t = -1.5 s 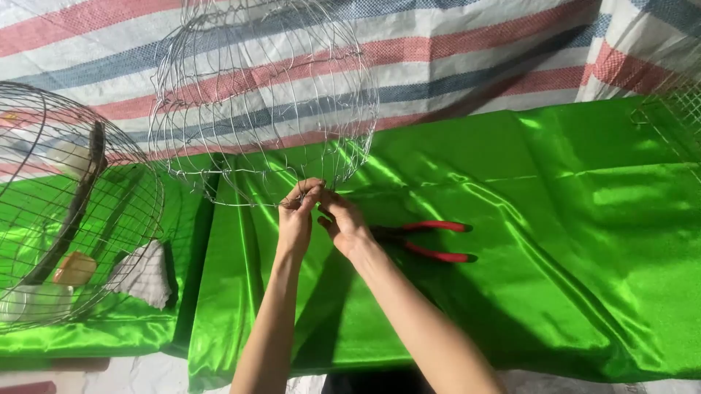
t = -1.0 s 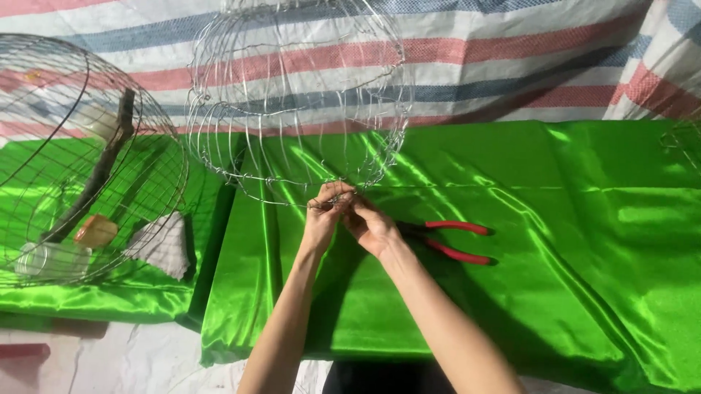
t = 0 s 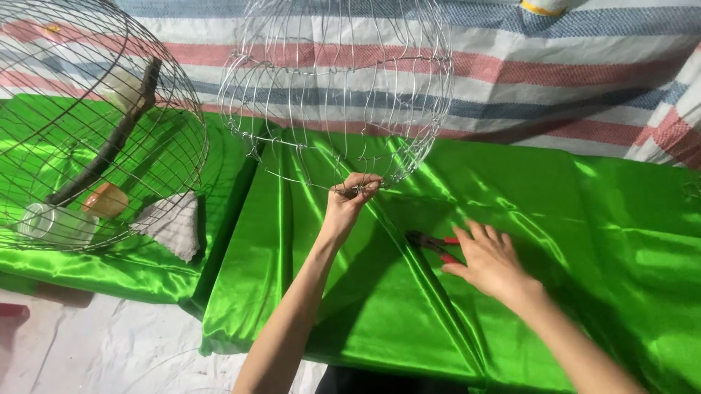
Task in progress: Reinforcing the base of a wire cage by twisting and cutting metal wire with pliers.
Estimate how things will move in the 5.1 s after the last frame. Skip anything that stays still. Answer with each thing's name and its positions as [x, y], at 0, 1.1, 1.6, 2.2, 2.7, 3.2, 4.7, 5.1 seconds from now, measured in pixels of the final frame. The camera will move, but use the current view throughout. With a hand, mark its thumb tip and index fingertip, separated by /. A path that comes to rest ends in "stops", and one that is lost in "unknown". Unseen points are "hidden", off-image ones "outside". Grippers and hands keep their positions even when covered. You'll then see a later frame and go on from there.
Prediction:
red-handled pliers: [447, 248] [434, 224] [415, 208] [411, 202] [413, 203] [414, 200] [424, 187] [425, 187]
left hand: [379, 186]/[379, 178] [379, 193]/[381, 170] [369, 180]/[372, 174] [369, 178]/[370, 169] [367, 177]/[368, 168] [367, 175]/[368, 167] [366, 179]/[368, 169] [363, 179]/[364, 170]
right hand: [446, 267]/[456, 231] [443, 247]/[435, 237] [411, 219]/[411, 210] [404, 210]/[404, 198] [408, 210]/[408, 212] [407, 205]/[409, 205] [430, 197]/[427, 173] [433, 201]/[430, 178]

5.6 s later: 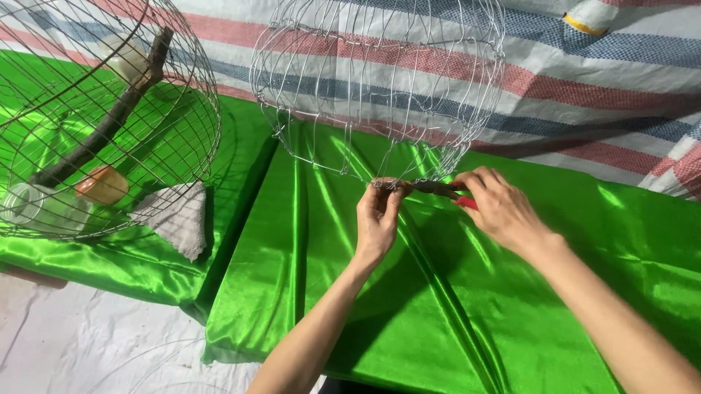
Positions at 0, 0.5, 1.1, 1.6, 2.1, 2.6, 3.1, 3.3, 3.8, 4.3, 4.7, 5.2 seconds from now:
right hand: [461, 199]/[460, 180] [455, 200]/[458, 179] [456, 202]/[457, 183] [455, 206]/[450, 183] [459, 208]/[453, 186] [463, 204]/[457, 174] [465, 201]/[458, 175] [464, 203]/[458, 177] [456, 200]/[459, 179] [448, 203]/[453, 180] [447, 204]/[453, 183] [453, 214]/[454, 189]

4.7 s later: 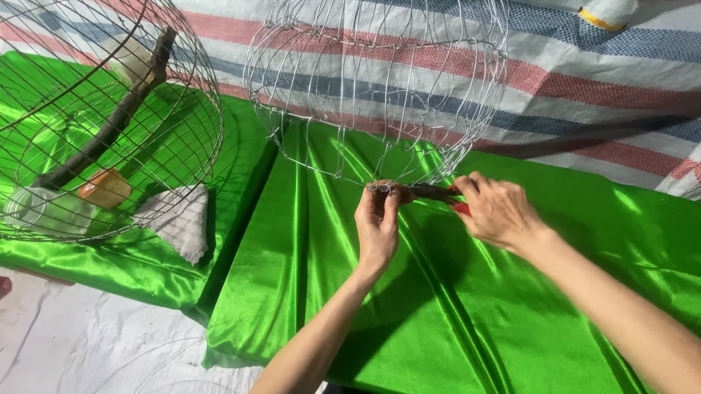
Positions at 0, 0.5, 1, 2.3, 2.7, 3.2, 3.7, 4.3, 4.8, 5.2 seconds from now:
red-handled pliers: [453, 198] [455, 205] [515, 270] [532, 293] stops
left hand: [398, 190]/[399, 182] [396, 189]/[399, 180] [402, 188]/[403, 180] [409, 227]/[406, 203] [395, 212]/[393, 202] [399, 204]/[397, 196] [404, 206]/[399, 200] [402, 204]/[406, 191] stops
right hand: [455, 206]/[461, 183] [461, 217]/[462, 190] [523, 283]/[520, 251] [436, 193]/[429, 195] [441, 186]/[428, 189] [441, 179]/[429, 185] [430, 182]/[421, 188] [422, 189]/[424, 187] [423, 195]/[425, 189] [422, 199]/[422, 192]

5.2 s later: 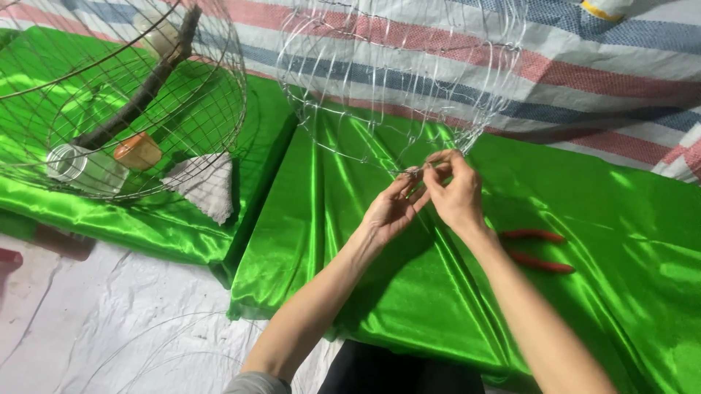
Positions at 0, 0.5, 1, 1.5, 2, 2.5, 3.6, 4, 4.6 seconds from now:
red-handled pliers: [522, 248] [522, 248] [522, 248] [522, 248] [522, 248] [513, 250] [501, 239] [457, 193] [447, 184]
silver wire cage: [400, 66] [395, 69] [399, 66] [396, 65] [396, 62] [401, 62] [395, 60] [398, 55] [404, 46]
left hand: [410, 176]/[412, 168] [409, 175]/[412, 167] [414, 173]/[411, 167] [410, 172]/[412, 169] [409, 170]/[411, 167] [416, 167]/[420, 163] [408, 161]/[415, 156] [409, 160]/[416, 158] [415, 150]/[420, 147]
right hand: [428, 169]/[428, 163] [428, 165]/[426, 160] [431, 162]/[430, 154] [430, 166]/[429, 158] [496, 222]/[491, 209] [513, 265]/[517, 223] [508, 258]/[496, 241] [455, 208]/[449, 189] [439, 198]/[432, 176]

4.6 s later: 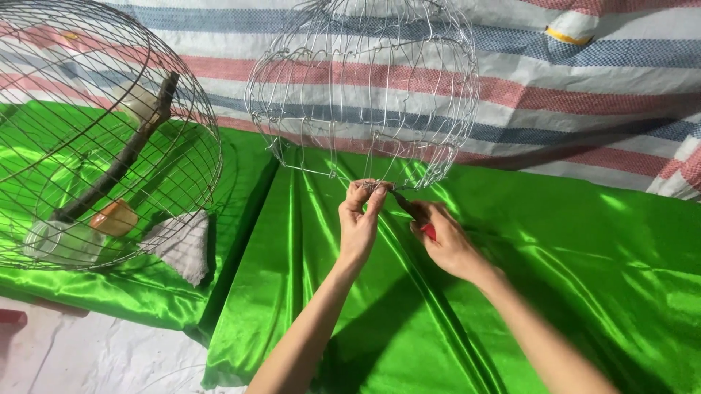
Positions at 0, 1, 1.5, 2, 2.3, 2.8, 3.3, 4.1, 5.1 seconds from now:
red-handled pliers: [422, 221] [417, 210] [416, 208] [413, 205] [409, 201] [408, 201] [405, 198] stops
right hand: [418, 233]/[410, 210] [404, 215]/[406, 201] [407, 210]/[410, 195] [404, 206]/[405, 189] [408, 208]/[407, 187] [401, 208]/[406, 189] [394, 202]/[397, 183] [397, 202]/[404, 199] [394, 193]/[393, 179]

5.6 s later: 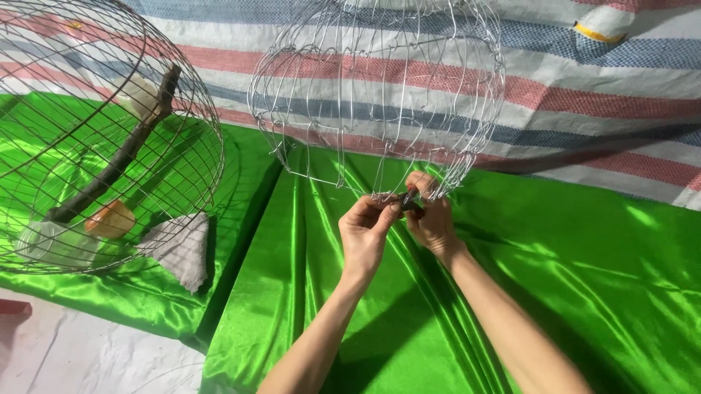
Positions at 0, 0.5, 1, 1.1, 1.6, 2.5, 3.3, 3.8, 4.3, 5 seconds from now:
right hand: [403, 201]/[403, 186] [409, 203]/[404, 190] [409, 202]/[405, 188] [407, 203]/[404, 187] [407, 202]/[406, 184] [404, 201]/[405, 195] [405, 201]/[405, 198] [405, 205]/[406, 205] stops

